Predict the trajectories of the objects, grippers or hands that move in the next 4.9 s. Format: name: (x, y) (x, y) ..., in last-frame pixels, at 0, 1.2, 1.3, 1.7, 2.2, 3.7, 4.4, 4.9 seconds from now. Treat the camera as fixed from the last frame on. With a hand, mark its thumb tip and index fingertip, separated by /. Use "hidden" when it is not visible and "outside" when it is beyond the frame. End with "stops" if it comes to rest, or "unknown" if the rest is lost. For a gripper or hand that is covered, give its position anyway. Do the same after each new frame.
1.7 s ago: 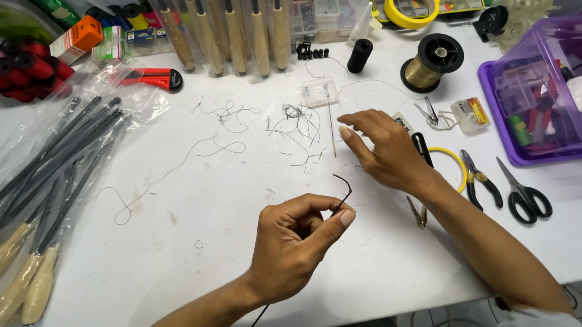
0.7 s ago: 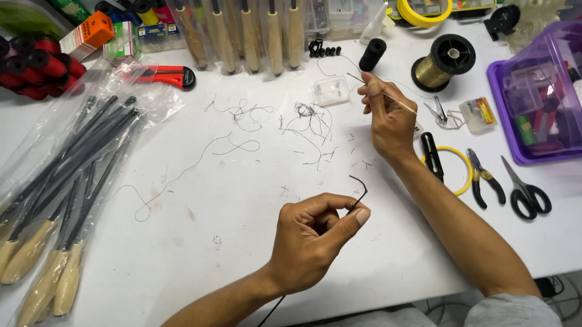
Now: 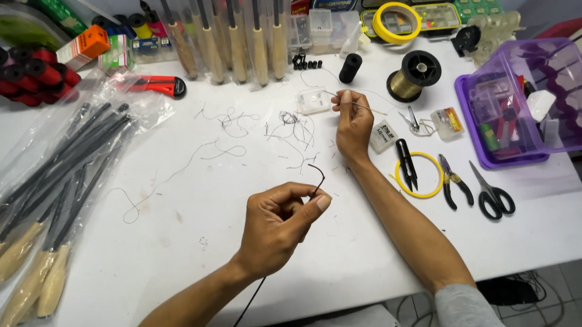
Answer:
thin black rod with bent tip: (316, 191) (308, 182) (308, 183) (310, 185) (319, 190) (321, 193) (321, 192) (310, 187)
thin wooden applicator stick: (355, 104) (345, 105) (345, 106) (345, 107) (396, 149) (399, 242) (407, 237) (339, 127)
left hand: (325, 202)/(326, 205) (316, 193)/(318, 190) (316, 194)/(318, 190) (318, 195)/(320, 192) (324, 200)/(327, 198) (326, 203)/(329, 204) (325, 203)/(328, 204) (316, 198)/(319, 199)
right hand: (347, 96)/(339, 97) (334, 97)/(325, 100) (334, 97)/(325, 100) (333, 98)/(325, 101) (378, 139)/(365, 137) (390, 234)/(375, 219) (403, 229)/(386, 211) (361, 154)/(336, 123)

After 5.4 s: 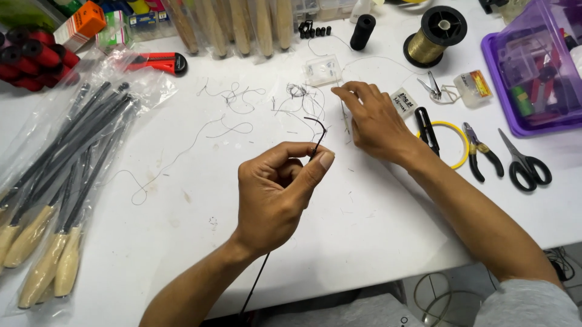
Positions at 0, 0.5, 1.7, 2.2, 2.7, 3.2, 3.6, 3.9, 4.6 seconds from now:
thin black rod with bent tip: (317, 145) (322, 160) (328, 166) (322, 162) (325, 156) (330, 163) (325, 175) (334, 164) (339, 174)
left hand: (328, 159)/(328, 160) (332, 172)/(334, 171) (338, 178)/(339, 177) (332, 174)/(333, 171) (334, 173)/(335, 168) (337, 176)/(340, 170) (347, 185)/(344, 167) (336, 181)/(323, 137) (339, 190)/(330, 143)
right hand: (360, 118)/(334, 92) (394, 181)/(384, 195) (356, 178)/(358, 178) (331, 184)/(340, 188) (326, 187)/(332, 190) (327, 184)/(335, 189) (342, 174)/(345, 177) (352, 167)/(356, 171) (361, 160)/(358, 167)

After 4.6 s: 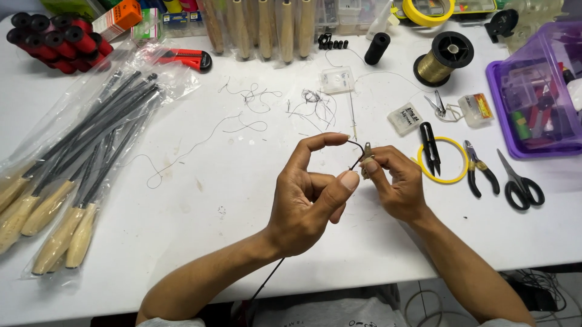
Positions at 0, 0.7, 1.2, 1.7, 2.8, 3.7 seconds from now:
thin black rod with bent tip: (352, 167) (359, 190) (365, 193) (367, 193) (370, 195) (366, 192)
metal nail clipper: (367, 157) (421, 182) (413, 195) (411, 203) (406, 211) (435, 189)
left hand: (352, 179)/(345, 140) (377, 200)/(368, 180) (382, 203)/(383, 201) (383, 204)/(387, 205) (384, 209)/(388, 212) (385, 204)/(390, 208)
right hand: (369, 162)/(365, 168) (426, 201)/(463, 166) (408, 218)/(448, 201) (402, 225)/(443, 207) (402, 224)/(439, 213) (425, 206)/(465, 188)

